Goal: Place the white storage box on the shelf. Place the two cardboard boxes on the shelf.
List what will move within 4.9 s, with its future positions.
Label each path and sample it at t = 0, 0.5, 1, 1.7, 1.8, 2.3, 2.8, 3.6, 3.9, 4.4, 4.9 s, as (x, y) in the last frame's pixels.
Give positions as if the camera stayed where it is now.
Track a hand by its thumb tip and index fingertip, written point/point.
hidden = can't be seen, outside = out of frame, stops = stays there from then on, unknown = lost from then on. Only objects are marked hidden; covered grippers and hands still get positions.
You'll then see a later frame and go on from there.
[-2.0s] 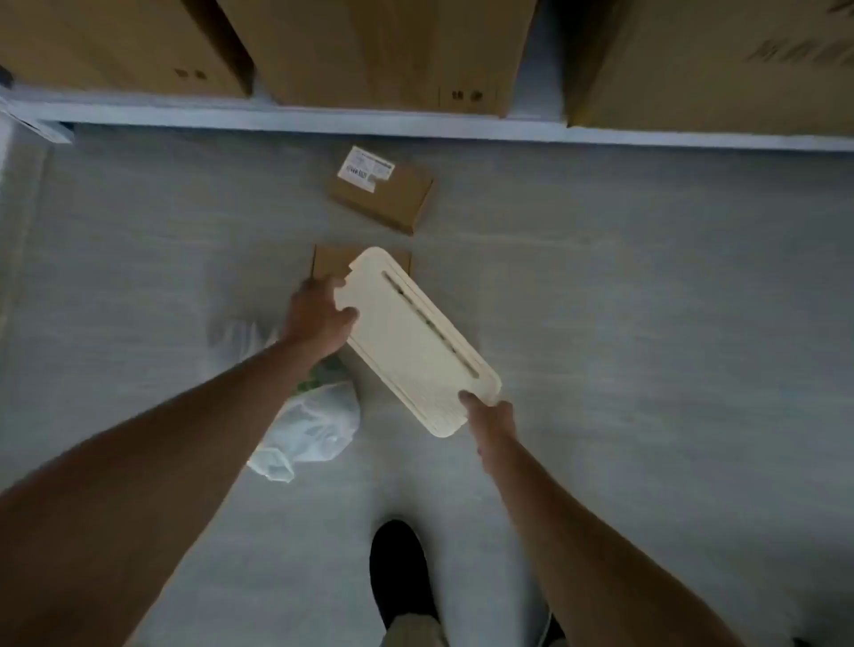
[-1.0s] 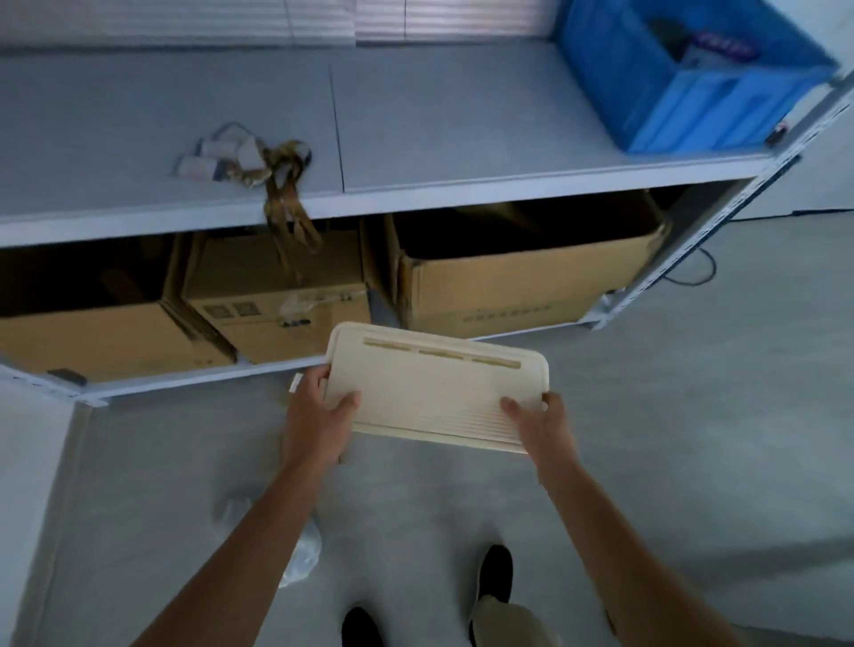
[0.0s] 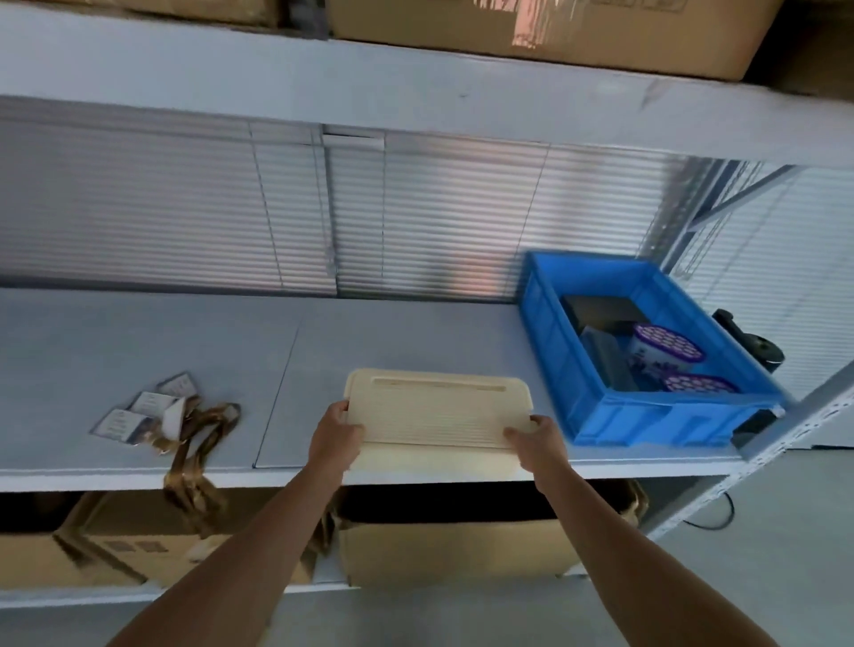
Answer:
white lidded storage box: (438, 420) (453, 399) (465, 333) (458, 302) (451, 302) stops
small labeled cardboard box: outside outside outside outside outside outside outside outside outside outside (223, 575)
small labeled cardboard box: (224, 626) (224, 626) (224, 626) (224, 626) (224, 626) (224, 626) (224, 626) (224, 637) outside outside (258, 512)
left hand: (356, 428)/(349, 401) (384, 384)/(371, 382) (418, 321)/(395, 314) (414, 297)/(392, 296) (410, 310)/(392, 310) outside outside outside outside outside (221, 558)/(240, 530)
right hand: (505, 429)/(526, 419) (492, 395)/(532, 379) (501, 330)/(527, 317) (494, 306)/(516, 308) (495, 322)/(505, 328) (333, 556)/(347, 562) outside outside/(245, 614) outside outside/(97, 643) (274, 547)/(309, 506)

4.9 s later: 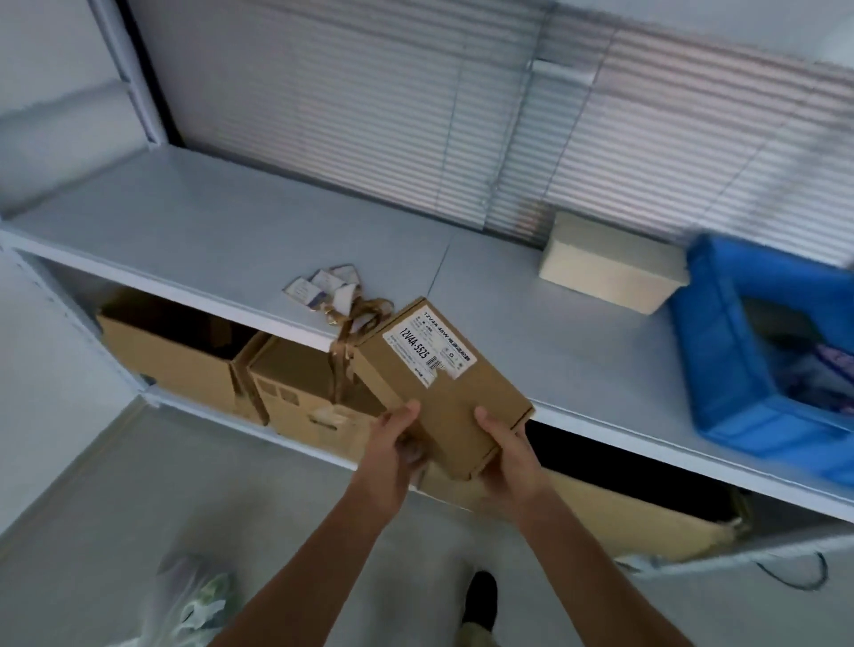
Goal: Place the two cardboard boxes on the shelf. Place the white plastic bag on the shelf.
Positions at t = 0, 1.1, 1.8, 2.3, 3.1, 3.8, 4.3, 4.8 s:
small labeled cardboard box: (414, 420) (582, 382) (614, 325) stops
small labeled cardboard box: (443, 384) (588, 350) (619, 298) stops
white plastic bag: (187, 603) (187, 603) (187, 603) (187, 603) (187, 603) (172, 611) (164, 564) (382, 449)
left hand: (426, 404)/(426, 393) (550, 343)/(540, 344) (586, 295)/(579, 302) (565, 316)/(570, 318) outside (162, 618)/(169, 613) (157, 539)/(159, 535) (345, 386)/(336, 373)
right hand: (466, 412)/(475, 396) (625, 361)/(624, 378) (654, 313)/(652, 326) (657, 338)/(651, 347) (238, 586)/(242, 592) (177, 637)/(163, 587) unknown

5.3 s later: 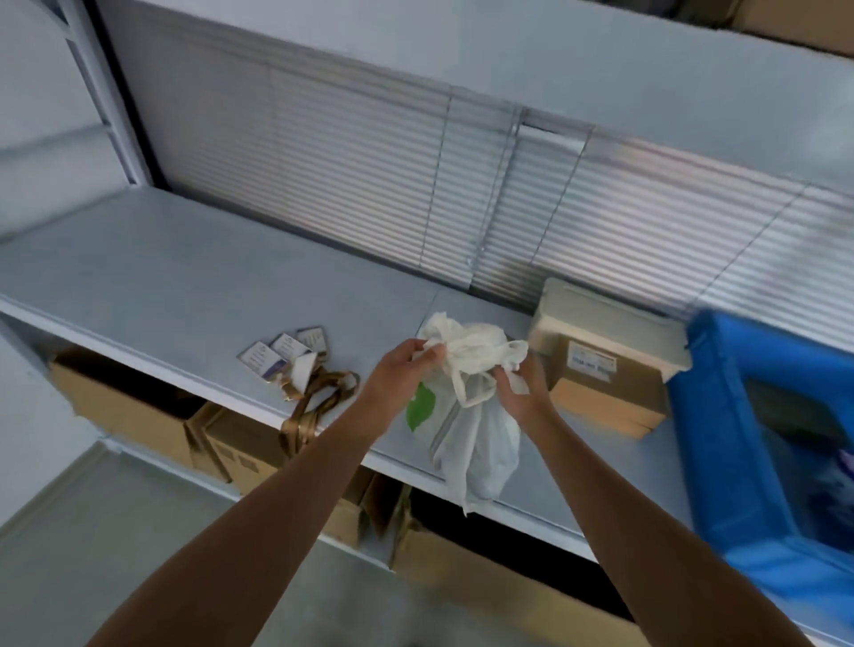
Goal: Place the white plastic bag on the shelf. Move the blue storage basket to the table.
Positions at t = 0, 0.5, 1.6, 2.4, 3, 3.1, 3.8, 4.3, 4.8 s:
white plastic bag: (467, 404) (461, 416) (466, 332) (474, 328) (474, 328) (474, 328) (474, 328) (474, 328) hidden
blue storage basket: (774, 454) (774, 454) (774, 454) (774, 454) (774, 454) (774, 454) (804, 507) (800, 634) outside
left hand: (442, 347)/(441, 357) (442, 388)/(422, 387) (442, 332)/(437, 324) (446, 324)/(439, 318) (716, 446)/(709, 453) (774, 457)/(741, 451) (779, 509)/(753, 476) (784, 483)/(763, 436) (814, 529)/(805, 516)
right hand: (495, 360)/(473, 374) (471, 409)/(484, 388) (474, 343)/(491, 331) (519, 372)/(509, 363) outside/(845, 577) outside outside outside outside

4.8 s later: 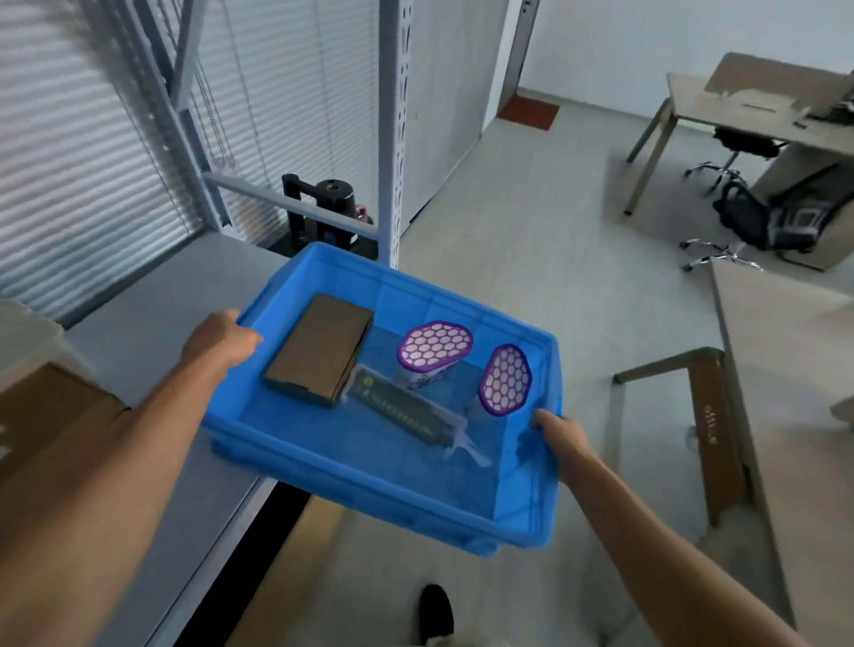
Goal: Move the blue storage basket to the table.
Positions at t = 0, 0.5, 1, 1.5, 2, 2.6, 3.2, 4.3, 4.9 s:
blue storage basket: (390, 398) (501, 487) outside outside outside outside outside outside outside
left hand: (257, 341)/(249, 337) (370, 387)/(367, 378) (778, 561)/(763, 543) outside outside outside outside outside outside
right hand: (531, 425)/(527, 427) (677, 598)/(669, 595) outside outside outside outside outside outside outside

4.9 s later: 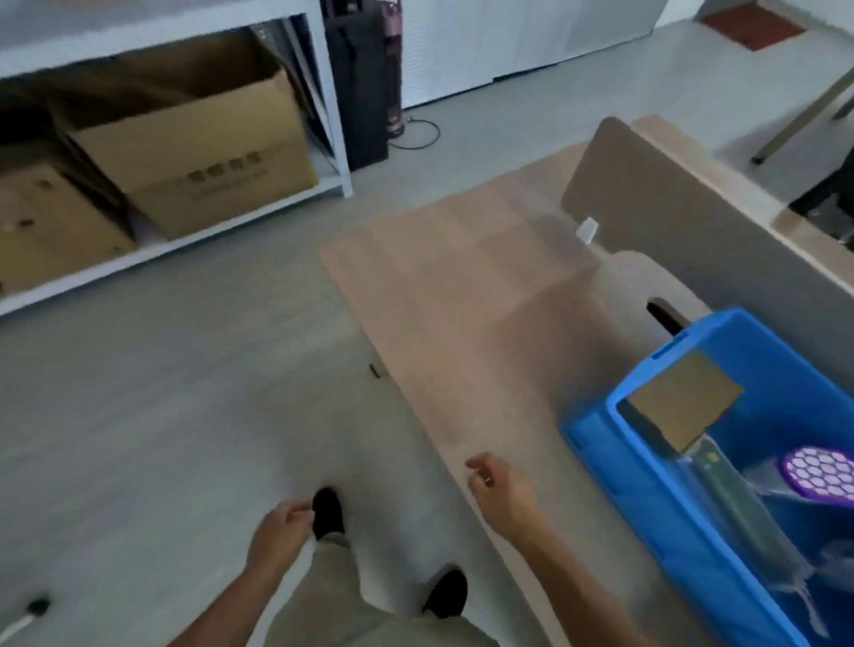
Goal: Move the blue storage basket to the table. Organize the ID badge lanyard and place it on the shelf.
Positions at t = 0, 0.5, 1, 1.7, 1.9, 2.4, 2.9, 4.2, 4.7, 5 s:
left hand: (313, 517)/(316, 514) (82, 495)/(87, 499) (9, 281)/(18, 284) outside outside outside outside outside outside outside
right hand: (473, 477)/(466, 468) (293, 388)/(285, 396) unknown

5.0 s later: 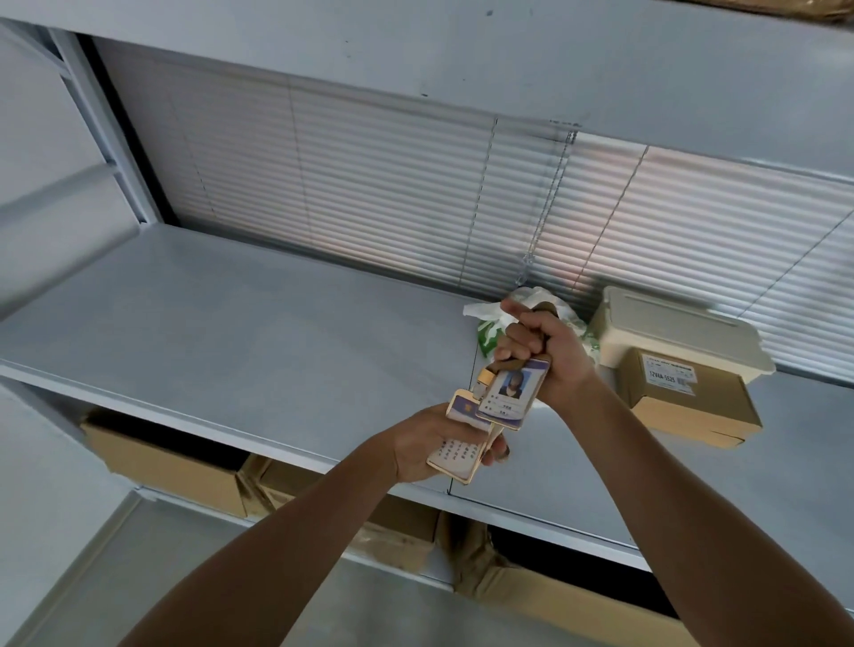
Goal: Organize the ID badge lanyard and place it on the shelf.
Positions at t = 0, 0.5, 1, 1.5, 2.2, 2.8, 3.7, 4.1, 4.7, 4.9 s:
bunch of ID badges with brown lanyards: (488, 407) (480, 403) (469, 409) (454, 410) (437, 430) (410, 450) (397, 432) (429, 409) (431, 327) (413, 299)
left hand: (486, 432)/(505, 419) (463, 391)/(494, 410) (467, 420)/(489, 407) (466, 427)/(480, 416) (448, 438)/(463, 428) (422, 463)/(440, 454) (390, 444)/(411, 472) (413, 404)/(421, 414) (402, 330)/(414, 325) (386, 303)/(397, 297)
right hand: (513, 321)/(503, 309) (512, 339)/(503, 329) (508, 346)/(500, 369) (465, 369)/(467, 371) (442, 374)/(438, 394) (421, 427)/(415, 421) (388, 406)/(390, 412) (419, 370)/(442, 397) (472, 398)/(464, 391) (475, 418)/(470, 416)

